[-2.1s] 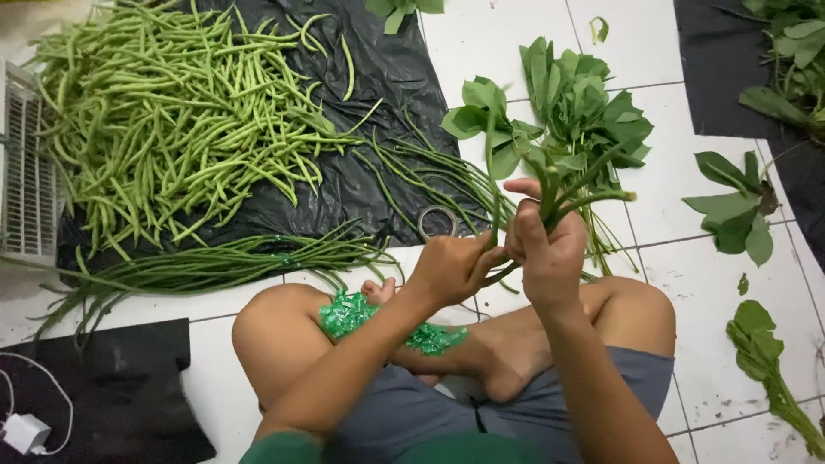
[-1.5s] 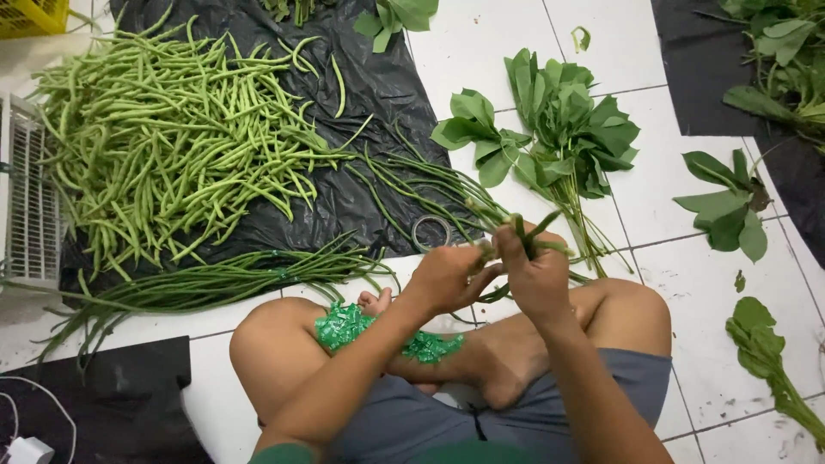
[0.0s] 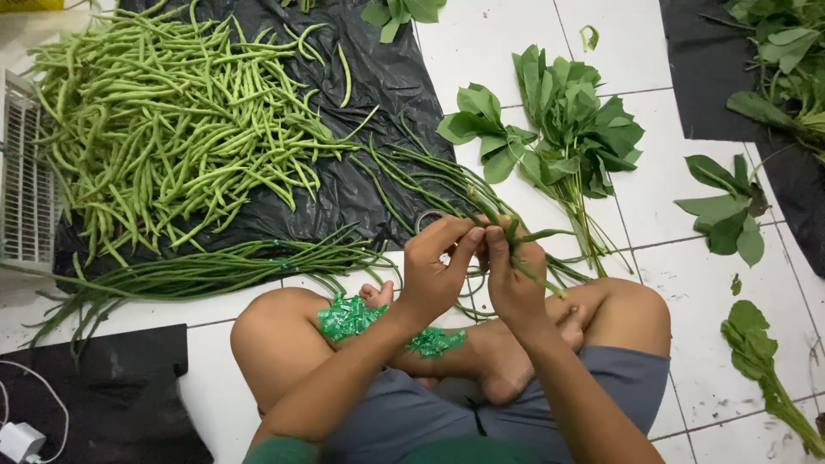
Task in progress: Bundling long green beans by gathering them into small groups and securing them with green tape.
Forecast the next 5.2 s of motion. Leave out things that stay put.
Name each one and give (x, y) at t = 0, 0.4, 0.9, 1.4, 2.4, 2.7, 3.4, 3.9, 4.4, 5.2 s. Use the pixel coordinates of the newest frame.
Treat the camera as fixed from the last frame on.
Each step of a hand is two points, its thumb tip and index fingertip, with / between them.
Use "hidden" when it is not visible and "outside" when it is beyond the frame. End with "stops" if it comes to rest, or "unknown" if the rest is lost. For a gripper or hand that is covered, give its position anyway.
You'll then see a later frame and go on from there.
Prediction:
bunch of long green beans: (505, 240) (494, 240) (455, 245) (413, 231) (418, 232) (431, 232) (431, 251) (425, 242) (419, 246) (412, 246)
left hand: (486, 224)/(475, 229) (507, 280)/(492, 207) (444, 204)/(475, 229) (333, 165)/(355, 177) (327, 160)/(345, 190) (361, 169)/(372, 197) (398, 185)/(400, 209) (400, 183)/(403, 202) (390, 180)/(396, 207) (365, 178)/(380, 203)
right hand: (497, 225)/(471, 244) (486, 232)/(468, 264) (447, 267)/(454, 279) (448, 262)/(451, 279) (503, 266)/(511, 282) (538, 261)/(542, 280) (479, 301)/(487, 262) (437, 262)/(441, 270) (433, 264)/(439, 273) (413, 264)/(421, 244)

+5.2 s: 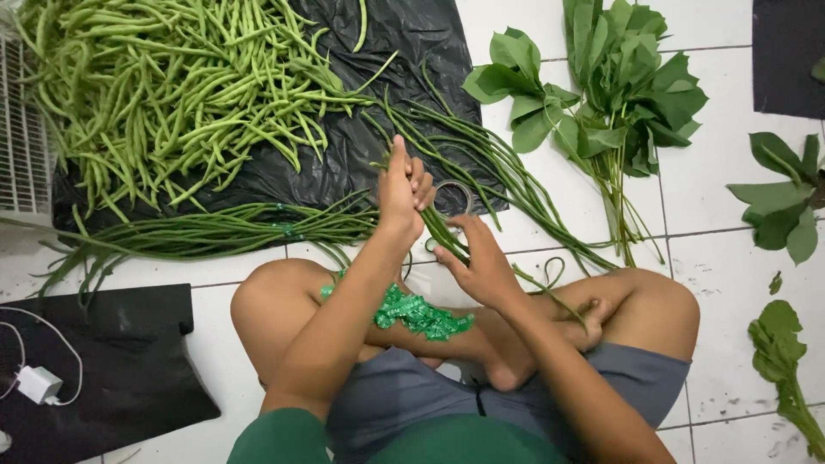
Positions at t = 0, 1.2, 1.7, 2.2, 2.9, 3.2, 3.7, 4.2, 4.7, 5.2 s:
bunch of long green beans: (436, 226) (475, 196) (470, 221) (471, 251) (445, 240) (430, 228) (428, 217) (426, 216) (424, 222) (430, 215)
left hand: (388, 143)/(403, 173) (462, 156)/(481, 168) (450, 160)/(470, 198) (455, 182)/(459, 224) (400, 137)/(398, 138) (377, 132)/(331, 97) (328, 130)/(355, 98) (353, 121)/(369, 120) (361, 132)/(358, 114) (354, 117)/(394, 101)
right hand: (436, 247)/(446, 222) (473, 208)/(464, 229) (455, 238)/(466, 254) (466, 266)/(472, 272) (458, 285)/(466, 299) (445, 267)/(454, 284) (447, 266)/(454, 277) (447, 267)/(457, 283) (438, 279)/(444, 279) (436, 234)/(429, 245)

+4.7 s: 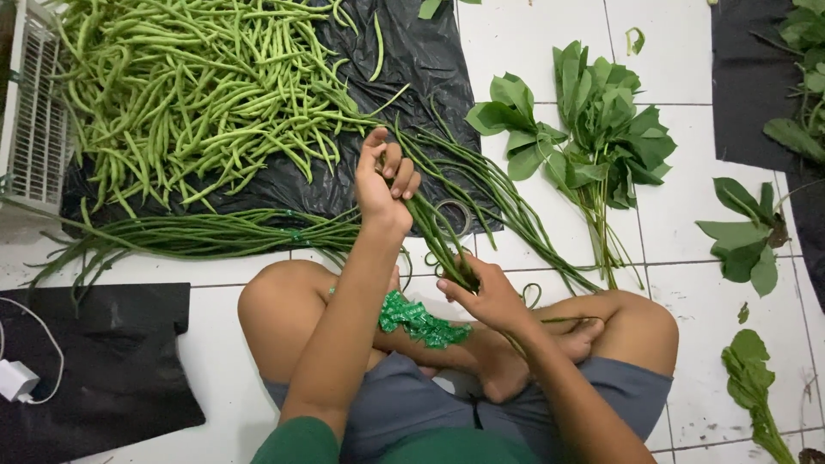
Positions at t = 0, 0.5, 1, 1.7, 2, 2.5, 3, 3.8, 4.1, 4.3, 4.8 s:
bunch of long green beans: (432, 229) (439, 222) (458, 228) (448, 229) (472, 221) (439, 234) (426, 236) (437, 240) (440, 243) (436, 241) (438, 251)
roll of green tape: (451, 218) (451, 218) (451, 218) (451, 218) (451, 218) (451, 218) (451, 218) (511, 243) (513, 208) (506, 207) (504, 224)
left hand: (380, 147)/(381, 131) (379, 132)/(413, 122) (447, 168)/(449, 198) (420, 148)/(430, 192) (481, 185)/(484, 200) (415, 167)/(422, 203) (409, 166)/(404, 195) (465, 190)/(448, 213) (466, 200)/(454, 216) (463, 196)/(458, 208) (481, 218)/(465, 232)
right hand: (442, 282)/(446, 283) (443, 239)/(435, 250) (461, 237)/(457, 253) (449, 241)/(445, 266) (469, 232)/(461, 260) (447, 244)/(451, 268) (445, 239)/(447, 229) (540, 257)/(527, 258) (541, 215)/(524, 224) (537, 196)/(520, 220) (540, 201)/(521, 234)

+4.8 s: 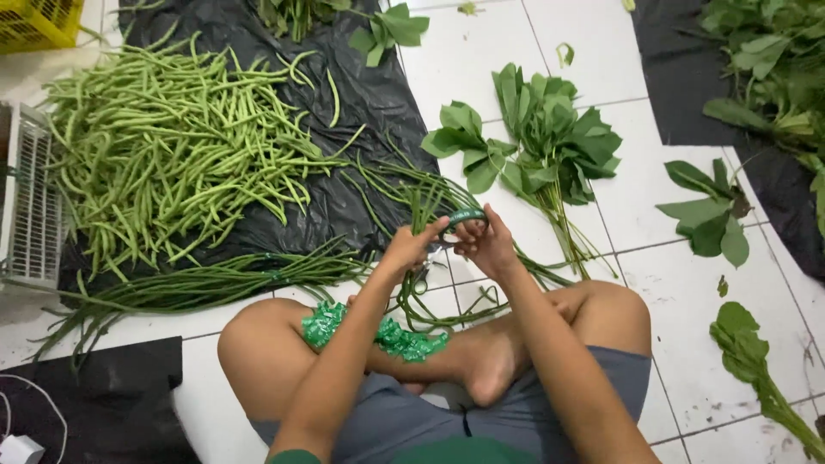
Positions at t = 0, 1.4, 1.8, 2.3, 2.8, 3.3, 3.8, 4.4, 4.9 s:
bunch of long green beans: (412, 260) (433, 291) (434, 281) (398, 257) (414, 244) (413, 251) (414, 270) (415, 267) (428, 263)
roll of green tape: (464, 224) (509, 310) (496, 291) (430, 251) (446, 243) (445, 257) (456, 299) (450, 290) (447, 279)
left hand: (443, 222)/(436, 240) (503, 275)/(488, 270) (498, 265)/(488, 244) (452, 262)/(434, 210) (466, 269)/(451, 213) (469, 281)/(450, 215) (475, 310)/(458, 232) (469, 302)/(452, 228) (462, 300)/(449, 239)
right hand: (492, 200)/(483, 232) (551, 259)/(499, 256) (506, 261)/(521, 206) (439, 264)/(463, 206) (480, 219)/(477, 218) (488, 221)/(475, 215) (500, 239)/(496, 235) (481, 232)/(485, 241) (474, 248)/(468, 252)

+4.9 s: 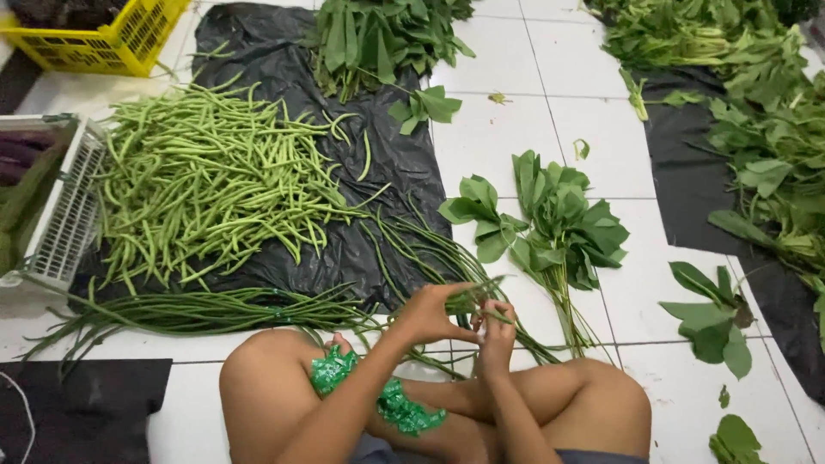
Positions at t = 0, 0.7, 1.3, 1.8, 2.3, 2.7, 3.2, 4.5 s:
bunch of long green beans: (451, 304) (435, 290) (428, 287) (424, 281) (412, 284) (411, 287) (411, 285) (366, 267)
roll of green tape: (474, 313) (457, 308) (456, 303) (453, 299) (444, 284) (434, 290) (433, 293) (402, 258)
left hand: (482, 342)/(472, 286) (455, 287)/(456, 287) (453, 277)/(460, 282) (451, 273)/(458, 271) (432, 258)/(446, 256) (429, 257)/(451, 258) (427, 260)/(449, 263) (379, 236)/(389, 234)
right hand: (493, 301)/(486, 305) (481, 298)/(481, 304) (480, 296)/(483, 300) (481, 290)/(476, 312) (475, 287)/(466, 275) (464, 287)/(459, 279) (461, 291)/(463, 287) (407, 343)/(411, 341)

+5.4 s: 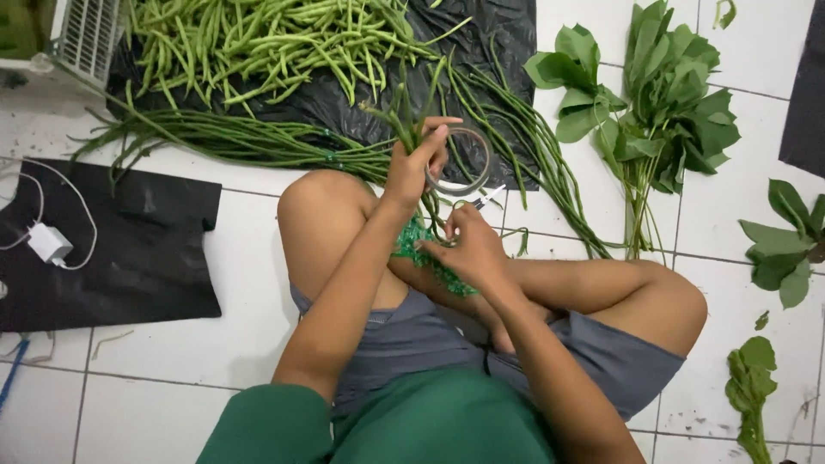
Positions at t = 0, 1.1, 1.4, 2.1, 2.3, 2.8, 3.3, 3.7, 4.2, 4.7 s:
bunch of long green beans: (418, 161) (527, 174) (515, 180) (529, 187) (518, 172) (514, 169) (518, 170) (531, 176) (540, 196) (540, 192)
roll of green tape: (459, 160) (585, 188) (575, 191) (582, 223) (565, 215) (555, 224) (556, 221) (589, 214) (662, 210) (656, 227)
left hand: (440, 124)/(458, 123) (546, 137)/(584, 130) (538, 150)/(570, 144) (567, 164)/(599, 182) (552, 156)/(591, 161) (542, 157)/(578, 168) (551, 158)/(589, 169) (574, 155)/(613, 166) (602, 230)/(601, 169) (600, 193)/(594, 204)
right hand: (427, 246)/(451, 245) (573, 227)/(630, 201) (584, 225)/(630, 195) (566, 272)/(632, 187) (546, 265)/(626, 210) (582, 266)/(611, 219) (570, 256)/(598, 235) (540, 253)/(659, 193) (771, 242)/(693, 180) (780, 236)/(675, 187)

